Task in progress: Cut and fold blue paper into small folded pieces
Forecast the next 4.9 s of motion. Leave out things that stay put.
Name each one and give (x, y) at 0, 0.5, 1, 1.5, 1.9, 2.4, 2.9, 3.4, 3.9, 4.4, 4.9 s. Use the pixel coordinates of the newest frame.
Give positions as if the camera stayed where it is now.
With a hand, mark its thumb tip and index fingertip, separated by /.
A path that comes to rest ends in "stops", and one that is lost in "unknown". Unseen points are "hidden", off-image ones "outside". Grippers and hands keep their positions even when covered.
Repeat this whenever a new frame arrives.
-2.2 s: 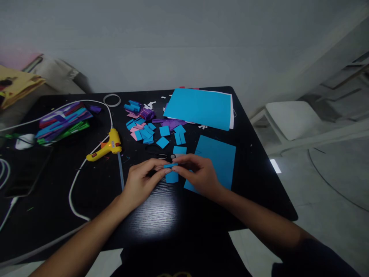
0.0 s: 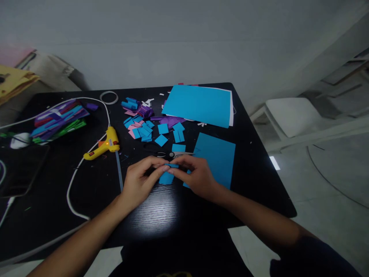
blue paper strip: (169, 171) (170, 169) (170, 171) (170, 172) (170, 168) (171, 163) stops
right hand: (180, 173)/(181, 170) (181, 172)/(183, 166) (184, 169)/(183, 168) (183, 169)/(183, 168) (182, 169)/(190, 164) (184, 169)/(192, 164) (184, 169)/(190, 163) (183, 170)/(189, 164) stops

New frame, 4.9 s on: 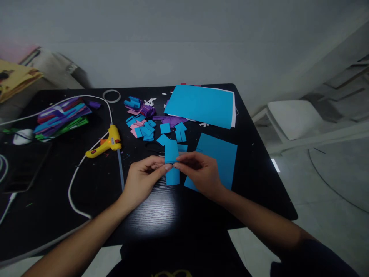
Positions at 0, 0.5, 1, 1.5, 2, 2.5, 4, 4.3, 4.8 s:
left hand: (185, 169)/(183, 168) (185, 170)/(184, 169) (185, 169)/(184, 169) (183, 169)/(181, 172) (183, 169)/(182, 171) (177, 169)/(182, 167) (182, 168)/(171, 163) (178, 167)/(171, 162) (182, 169)/(181, 166)
right hand: (186, 169)/(189, 163) (186, 168)/(190, 165) (187, 168)/(194, 160) (185, 171)/(189, 162) (187, 167)/(190, 159) (185, 171)/(184, 165) (190, 167)/(189, 161) (192, 163)/(185, 160) (187, 167)/(188, 158)

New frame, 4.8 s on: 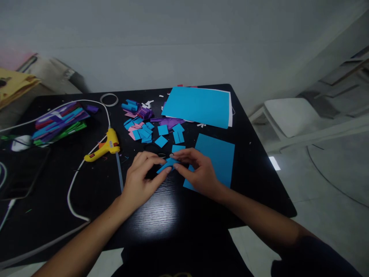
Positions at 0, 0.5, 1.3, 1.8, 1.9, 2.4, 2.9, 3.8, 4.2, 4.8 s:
right hand: (186, 168)/(186, 159) (185, 168)/(189, 162) (185, 169)/(185, 163) (185, 170)/(186, 163) (185, 170)/(186, 163) (184, 172)/(184, 163) (185, 169)/(186, 164) (184, 170)/(185, 160) (183, 170)/(184, 166) (184, 166)/(185, 167)

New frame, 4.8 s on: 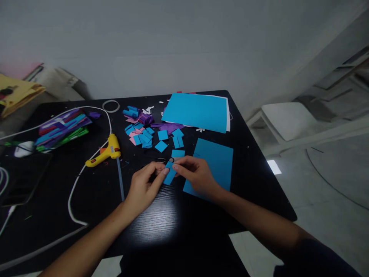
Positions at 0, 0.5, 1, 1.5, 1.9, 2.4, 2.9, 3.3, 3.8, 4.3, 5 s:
blue paper strip: (170, 172) (171, 177) (167, 182) (166, 180) (167, 179) (175, 181) (175, 184) (175, 183) (176, 185) (172, 182) (172, 180)
right hand: (184, 170)/(185, 171) (184, 170)/(185, 172) (182, 173)/(186, 178) (182, 173)/(187, 180) (183, 173)/(185, 178) (184, 172)/(187, 175) stops

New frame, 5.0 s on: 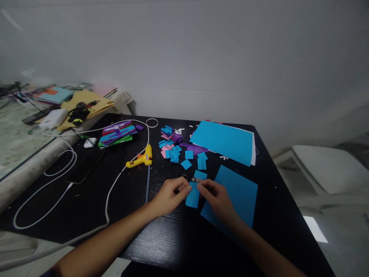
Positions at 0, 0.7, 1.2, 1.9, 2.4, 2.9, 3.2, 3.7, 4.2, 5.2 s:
blue paper strip: (193, 195) (191, 197) (191, 195) (193, 195) (195, 188) (189, 188) (189, 188) (188, 191) (188, 191) (213, 158)
left hand: (205, 190)/(199, 197) (204, 191)/(197, 199) (204, 190)/(199, 197) (204, 191)/(204, 190) (204, 192)/(204, 181) (203, 190)/(203, 184) (206, 198)/(209, 186) (208, 201)/(209, 187) (208, 203)/(209, 189) (191, 188)/(191, 183)
right hand: (209, 188)/(210, 195) (206, 191)/(211, 200) (207, 190)/(211, 198) (206, 192)/(207, 196) (210, 187)/(210, 189) (205, 193)/(207, 195) (206, 191)/(208, 187) (206, 193)/(209, 188) (206, 192)/(209, 189) (231, 168)/(231, 164)

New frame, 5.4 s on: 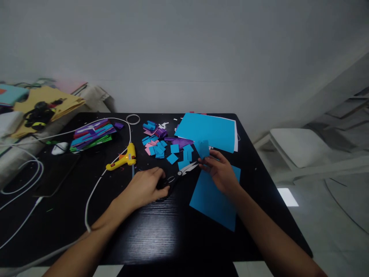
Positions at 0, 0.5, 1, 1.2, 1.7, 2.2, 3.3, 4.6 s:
blue paper strip: (202, 149) (202, 149) (192, 159) (190, 160) (191, 160) (192, 158) (189, 162) (189, 164)
black-handled scissors: (179, 173) (167, 157) (173, 171) stops
left hand: (179, 188)/(176, 184) (180, 183)/(169, 178) (173, 184)/(170, 182) (172, 185)/(170, 183) (174, 184)/(169, 184) (173, 185)/(168, 185) (170, 183)/(168, 182) (171, 184)/(164, 188)
right hand: (218, 158)/(220, 155) (217, 157)/(217, 156) (206, 168)/(206, 168) (205, 171)/(205, 171) (205, 173)/(206, 174) (208, 170)/(207, 169) (206, 175)/(206, 175) (207, 174)/(205, 174)

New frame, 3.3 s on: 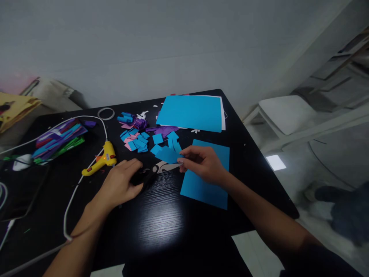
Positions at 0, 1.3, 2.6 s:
blue paper strip: (168, 155) (170, 156) (165, 163)
black-handled scissors: (155, 169) (156, 167) (127, 152)
left hand: (156, 180)/(154, 178) (158, 180)/(150, 185) (175, 176)/(166, 173)
right hand: (189, 165)/(190, 165) (191, 164)/(190, 163) (182, 171)/(182, 173)

